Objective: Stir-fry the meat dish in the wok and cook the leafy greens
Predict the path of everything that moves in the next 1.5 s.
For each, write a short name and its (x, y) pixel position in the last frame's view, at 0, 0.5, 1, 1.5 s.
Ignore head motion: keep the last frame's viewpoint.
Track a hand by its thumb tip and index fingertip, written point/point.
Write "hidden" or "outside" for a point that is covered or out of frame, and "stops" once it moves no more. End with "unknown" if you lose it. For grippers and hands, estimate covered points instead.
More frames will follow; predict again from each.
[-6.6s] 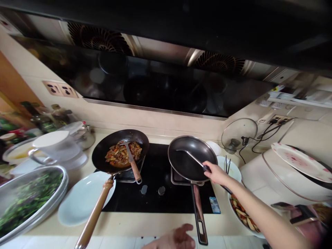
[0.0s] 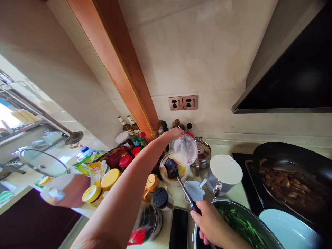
black spatula with steel shaft: (186, 192) (187, 194) (186, 195) (188, 198)
clear round plastic lid: (184, 149) (176, 144) (167, 140) (163, 142)
left hand: (185, 136)/(183, 135) (172, 135)/(169, 136) (156, 136)/(157, 138) (150, 138)/(151, 140)
right hand: (193, 211)/(193, 214) (196, 212)/(197, 222) (196, 208)/(198, 222) (194, 212)/(203, 228)

